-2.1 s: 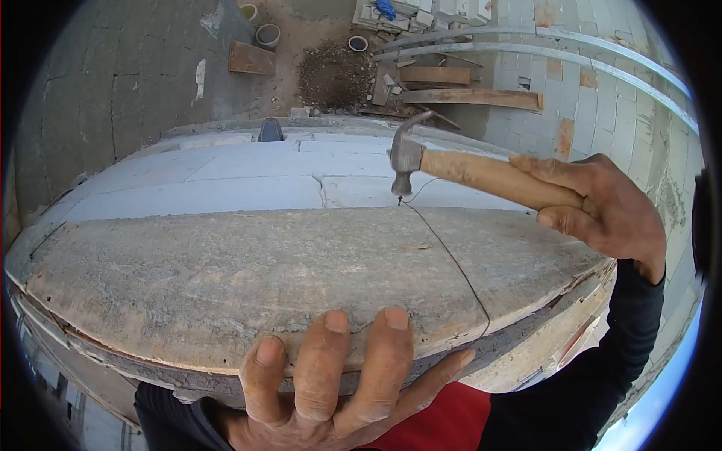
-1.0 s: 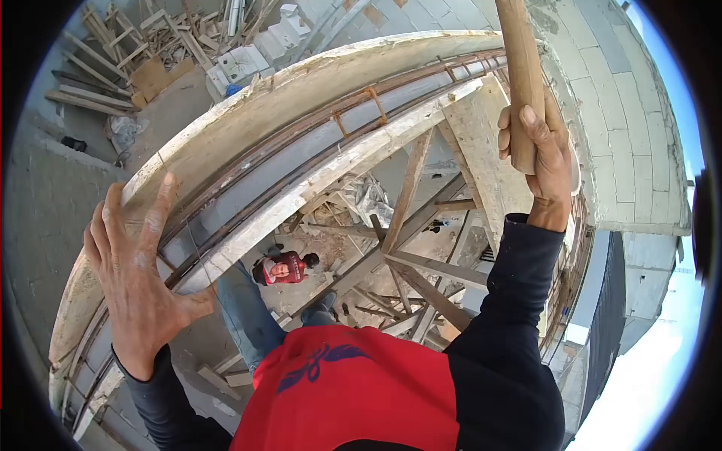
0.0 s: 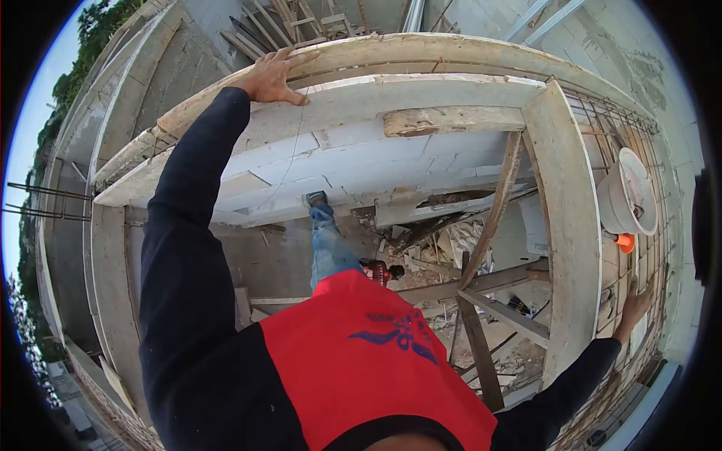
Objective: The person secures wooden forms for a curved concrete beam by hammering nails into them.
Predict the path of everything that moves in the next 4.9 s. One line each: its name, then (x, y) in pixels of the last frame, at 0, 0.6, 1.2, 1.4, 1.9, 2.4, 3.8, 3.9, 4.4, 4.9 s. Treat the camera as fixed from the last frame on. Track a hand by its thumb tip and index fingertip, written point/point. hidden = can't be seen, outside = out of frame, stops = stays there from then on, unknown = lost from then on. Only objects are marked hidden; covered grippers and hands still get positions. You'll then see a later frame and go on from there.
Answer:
claw hammer with wooden handle: (634, 289) (596, 308) stops
thin tie wire: (299, 126) (299, 126) (299, 126) (299, 126) (299, 126) (299, 126) (299, 126) (334, 119) (346, 119) (336, 125)
small steel nail: hidden hidden hidden hidden hidden hidden (315, 120) (320, 126) (338, 143) (339, 139)
left hand: (302, 104)/(312, 55) (298, 106)/(308, 52) (293, 105)/(307, 51) (290, 106)/(304, 51) (289, 107)/(305, 50) (291, 107)/(306, 49) (304, 106)/(312, 54) (304, 106)/(310, 54) (304, 109)/(302, 56) (324, 115)/(322, 105)
right hand: (635, 281)/(649, 276) (609, 247)/(614, 237) (613, 213)/(613, 205) (606, 212)/(604, 208) (611, 204)/(612, 200) (604, 189)/(604, 195) (329, 125)/(321, 135) (331, 132)/(322, 139) (343, 149)/(340, 154) (343, 145)/(342, 148)

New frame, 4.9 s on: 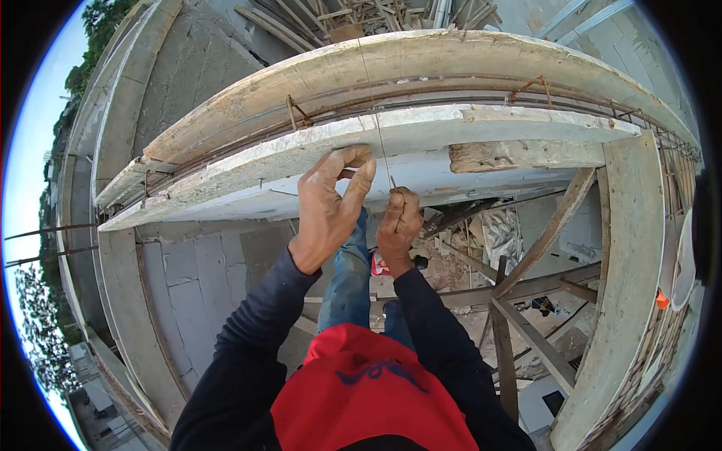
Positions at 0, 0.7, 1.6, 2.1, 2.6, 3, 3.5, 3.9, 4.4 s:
claw hammer with wooden handle: (619, 352) (619, 352) (619, 352) (647, 367) (578, 351) (400, 216) (388, 222) (388, 202) (389, 199)
thin tie wire: (379, 133) (335, 136) (333, 121) (369, 126) (363, 127) (339, 129) (326, 138) (337, 132) (334, 132)
small steel nail: (393, 182) (373, 174) hidden hidden hidden hidden hidden hidden hidden
left hand: (378, 174)/(373, 150) (377, 160)/(382, 158) (369, 148)/(374, 147) (381, 156)/(385, 155) stops
right hand: (398, 194)/(395, 192) (394, 176)/(384, 182) (637, 396)/(639, 397) (634, 372)/(634, 376) (574, 351)/(590, 337) (401, 223)/(416, 217) (397, 207)/(408, 206) (396, 201)/(406, 197) (396, 199)/(406, 195)

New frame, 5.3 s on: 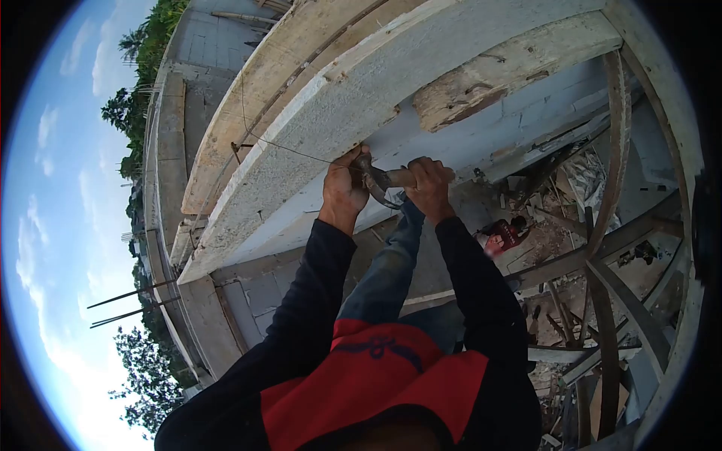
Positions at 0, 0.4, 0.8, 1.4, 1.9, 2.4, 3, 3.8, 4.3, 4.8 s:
claw hammer with wooden handle: (395, 178) (430, 192) (539, 279) outside outside hidden hidden hidden hidden hidden
thin tie wire: (296, 152) (314, 147) (281, 163) (147, 249) (177, 246) (193, 237) (307, 277) (347, 145) (187, 236) (116, 267)
left hand: (356, 144)/(360, 141) (353, 155)/(361, 151) (236, 198)/(229, 178) (224, 298)/(254, 283) (274, 299)/(299, 288) (297, 293)/(325, 282) (277, 167)/(238, 67) (291, 147)/(253, 70) (285, 150)/(242, 79) (282, 147)/(241, 94)
right hand: (406, 175)/(409, 165) (436, 201)/(445, 195) (527, 287)/(542, 281) unknown

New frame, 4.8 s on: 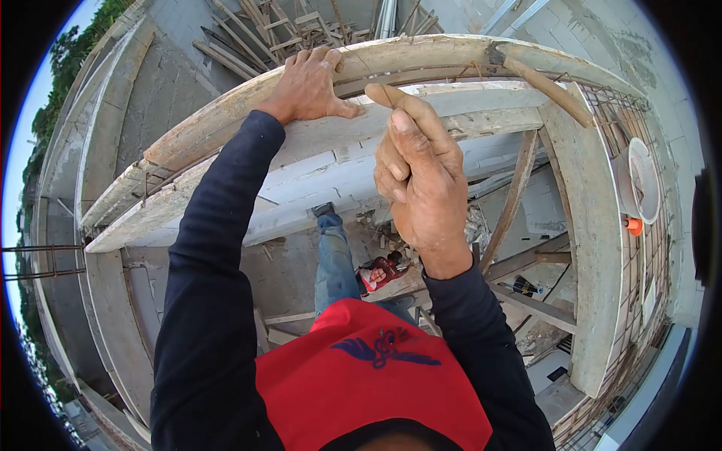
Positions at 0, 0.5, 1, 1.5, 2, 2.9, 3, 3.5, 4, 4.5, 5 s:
claw hammer with wooden handle: (539, 81) (539, 81) (539, 81) (539, 81) (539, 81) (539, 81) (539, 81) (539, 81) (539, 81) (532, 65) (418, 194)
thin tie wire: (384, 92) (386, 120) (389, 119) (382, 136) (367, 136) (361, 133) (362, 134) (362, 136) (359, 151) stops
left hand: (358, 114)/(335, 62) (357, 116)/(335, 55) (356, 116)/(333, 46) (356, 117)/(334, 48) (349, 120)/(341, 52) (351, 118)/(344, 55) (351, 118)/(343, 54) (353, 119)/(341, 53) (355, 116)/(341, 55) (342, 129)/(340, 52) (358, 121)/(345, 55)
right hand: (401, 112)/(371, 92) (419, 160)/(386, 141) (417, 158)/(399, 141) (418, 211)/(399, 194) (385, 168)/(382, 162) (364, 150)/(362, 153) (366, 149)/(363, 154) (355, 154)/(353, 156) (390, 155)/(388, 157) (549, 93)/(557, 72) (406, 200)/(412, 196)

